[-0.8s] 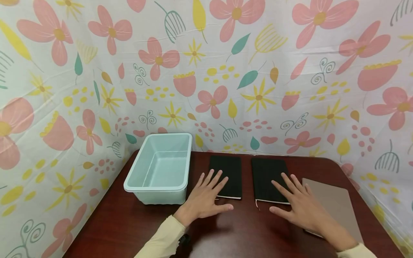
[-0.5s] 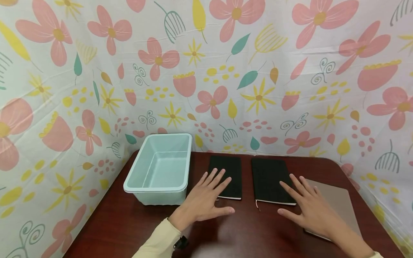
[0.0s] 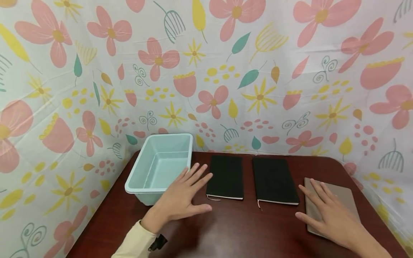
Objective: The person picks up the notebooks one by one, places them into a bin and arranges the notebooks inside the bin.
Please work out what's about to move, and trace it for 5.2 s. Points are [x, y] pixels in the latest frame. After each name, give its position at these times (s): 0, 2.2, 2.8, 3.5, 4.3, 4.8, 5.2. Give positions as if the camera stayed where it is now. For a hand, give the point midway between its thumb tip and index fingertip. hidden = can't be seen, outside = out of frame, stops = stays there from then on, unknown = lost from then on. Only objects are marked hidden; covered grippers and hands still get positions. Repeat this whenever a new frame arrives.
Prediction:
left hand: [219, 190] [148, 190] stops

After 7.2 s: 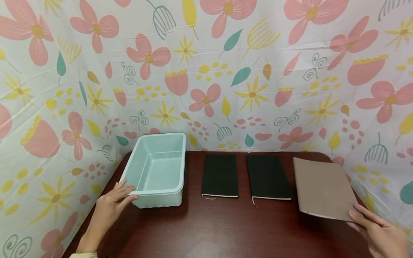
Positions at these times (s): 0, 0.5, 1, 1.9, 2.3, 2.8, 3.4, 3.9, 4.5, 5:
tan notebook: hidden [306, 169] [273, 157] [207, 144] [186, 145] [169, 149] [159, 157] [158, 161] [158, 168] [160, 170]

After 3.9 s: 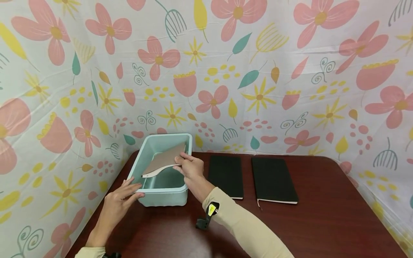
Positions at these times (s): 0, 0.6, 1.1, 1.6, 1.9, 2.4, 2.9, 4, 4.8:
tan notebook: [165, 160] [165, 167] [167, 170] [168, 172] stops
right hand: [185, 156] [183, 160] [183, 163] [183, 161] [187, 157] [225, 152] [260, 152] [303, 178] [302, 183]

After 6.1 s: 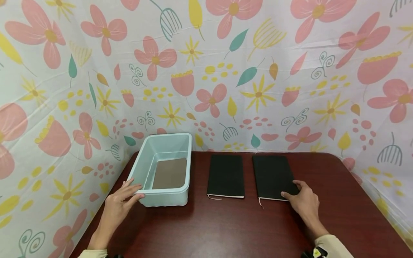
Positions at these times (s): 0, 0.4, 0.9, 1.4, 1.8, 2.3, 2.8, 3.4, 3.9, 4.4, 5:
larger black notebook: [274, 177] [274, 176] [273, 176] [273, 175] [273, 173] [275, 170] [274, 162] [257, 149] [231, 141] [205, 140] [186, 145]
right hand: [295, 187] [294, 186] [295, 184] [292, 183] [293, 180] [296, 178] [296, 170] [283, 156] [259, 146] [231, 144] [209, 147]

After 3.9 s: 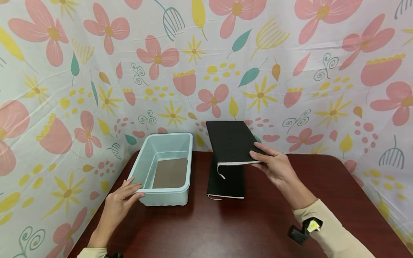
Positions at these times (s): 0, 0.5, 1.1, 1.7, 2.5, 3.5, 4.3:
larger black notebook: [232, 142] [207, 140] [188, 145] [173, 152] [167, 161] [167, 168] [167, 173]
right hand: [260, 147] [233, 144] [210, 147] [195, 151] [188, 154] [184, 158] [183, 157]

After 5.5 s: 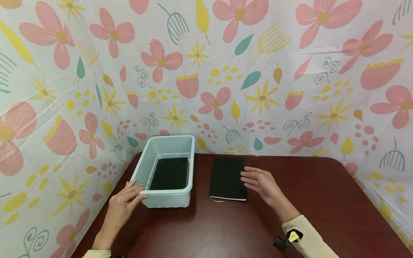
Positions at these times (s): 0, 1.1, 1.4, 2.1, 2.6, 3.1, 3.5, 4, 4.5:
right hand: [253, 170] [251, 181] [251, 183] [246, 187] [245, 187] [245, 185] [245, 184] stops

